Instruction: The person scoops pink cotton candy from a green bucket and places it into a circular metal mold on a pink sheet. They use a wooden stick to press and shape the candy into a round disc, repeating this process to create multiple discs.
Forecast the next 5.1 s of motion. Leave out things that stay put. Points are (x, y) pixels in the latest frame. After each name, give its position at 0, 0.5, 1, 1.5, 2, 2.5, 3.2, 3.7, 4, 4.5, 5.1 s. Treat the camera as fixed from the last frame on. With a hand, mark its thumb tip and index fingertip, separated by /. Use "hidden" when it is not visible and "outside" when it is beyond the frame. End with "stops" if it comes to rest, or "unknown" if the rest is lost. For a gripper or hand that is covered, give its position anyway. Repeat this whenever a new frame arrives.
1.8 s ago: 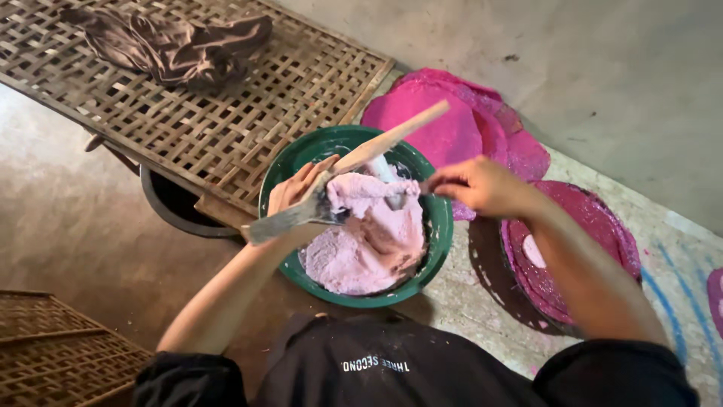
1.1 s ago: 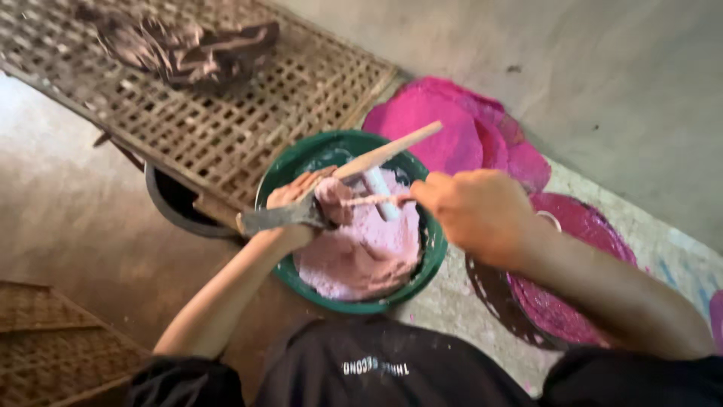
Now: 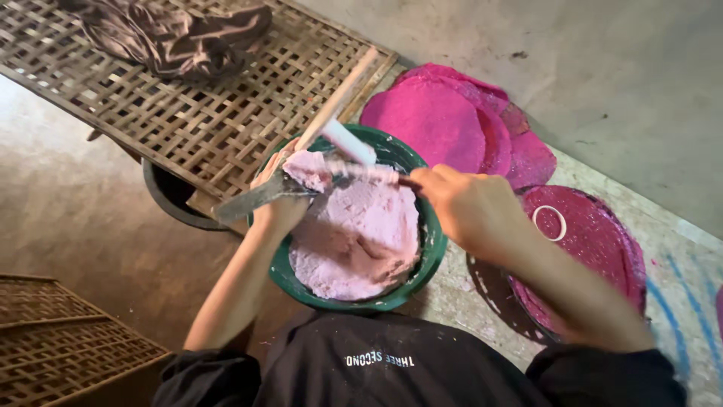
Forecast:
wooden dough press with brass nozzle: (296, 172) (299, 156) (297, 148) (362, 218) (383, 317) (450, 284) outside outside (715, 301) (636, 265) (586, 242)
wooden spatula stick: (367, 173) (369, 165) (363, 173) (378, 205) (393, 238) stops
white ring mold: (549, 223) (549, 223) (549, 223) (549, 223) (549, 223) (549, 223) (549, 223) (542, 249) (550, 252) (604, 244) (604, 244)
round black tray lined with pink sheet: (576, 258) (576, 258) (576, 258) (576, 258) (576, 258) (576, 258) (553, 265) (587, 259) (603, 250) stops
left hand: (327, 180)/(305, 147) (325, 153)/(310, 140) (323, 160)/(294, 122) (361, 259)/(375, 239) (377, 324)/(394, 295) (425, 312)/(460, 283) (492, 218)/(492, 211) (533, 269)/(540, 255) (543, 276)/(547, 265) (593, 207)/(615, 196) (529, 183)/(541, 186)
right hand: (431, 200)/(413, 184) (392, 201)/(391, 180) (380, 214)/(379, 196) (389, 218)/(396, 181) (439, 365)/(436, 350) (499, 372)/(460, 328) (720, 391)/(700, 348) (704, 360)/(686, 321) (692, 351)/(671, 316) (691, 289)/(625, 306) (632, 258)/(601, 286)

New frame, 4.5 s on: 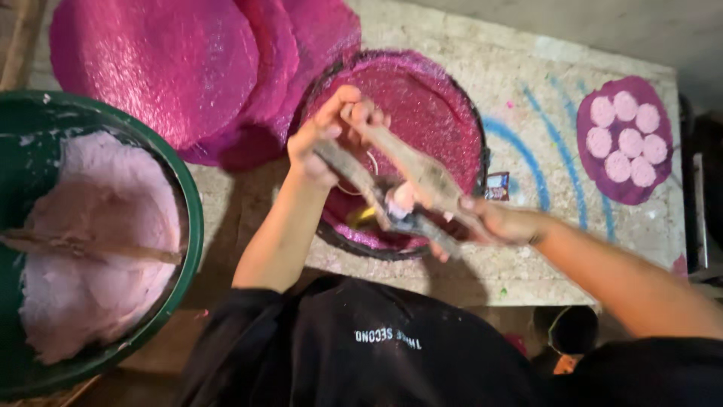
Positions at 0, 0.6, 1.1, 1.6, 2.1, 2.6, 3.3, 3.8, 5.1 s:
wooden dough press with brass nozzle: (401, 187) (368, 157) (374, 141) (376, 147) (367, 144) (420, 139) (499, 186) (502, 199) (345, 150)
white ring mold: (359, 172) (359, 172) (359, 172) (359, 172) (359, 172) (364, 171) (362, 136) (344, 158) (344, 158)
round black tray lined with pink sheet: (395, 153) (395, 153) (395, 153) (395, 153) (395, 153) (395, 153) (395, 153) (406, 163) (399, 160)
left hand: (322, 132)/(350, 104) (278, 96)/(293, 98) (293, 72)/(310, 80) (296, 88)/(315, 88) (284, 77)/(317, 83) (337, 187)/(341, 158) (363, 169)/(338, 95) (330, 179)/(306, 144) (235, 100)/(274, 113)
right hand: (462, 197)/(418, 221) (416, 164)/(405, 197) (416, 156)/(419, 188) (418, 158)/(429, 199) (412, 163)/(409, 188) (456, 192)/(422, 185) (516, 237)/(462, 210) (523, 248)/(475, 211) (384, 153)/(410, 190)

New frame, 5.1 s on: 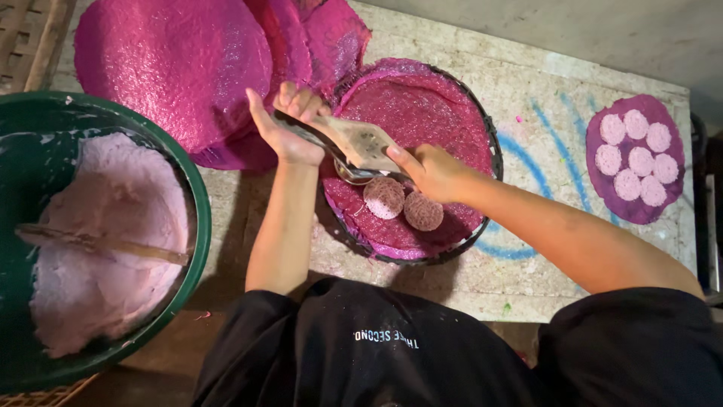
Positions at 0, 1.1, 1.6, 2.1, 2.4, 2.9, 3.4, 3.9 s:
wooden dough press with brass nozzle: (352, 145) (365, 121) (405, 111) (385, 320) (339, 396) outside outside outside
left hand: (247, 94)/(285, 107) (283, 73)/(311, 86) (305, 115)/(308, 102) (382, 249)/(385, 209) (319, 360)/(329, 332) outside outside outside
right hand: (391, 148)/(416, 187) (408, 133)/(418, 152) (436, 135)/(429, 154) (465, 344)/(478, 279) outside/(410, 370) (118, 262)/(52, 261) outside outside

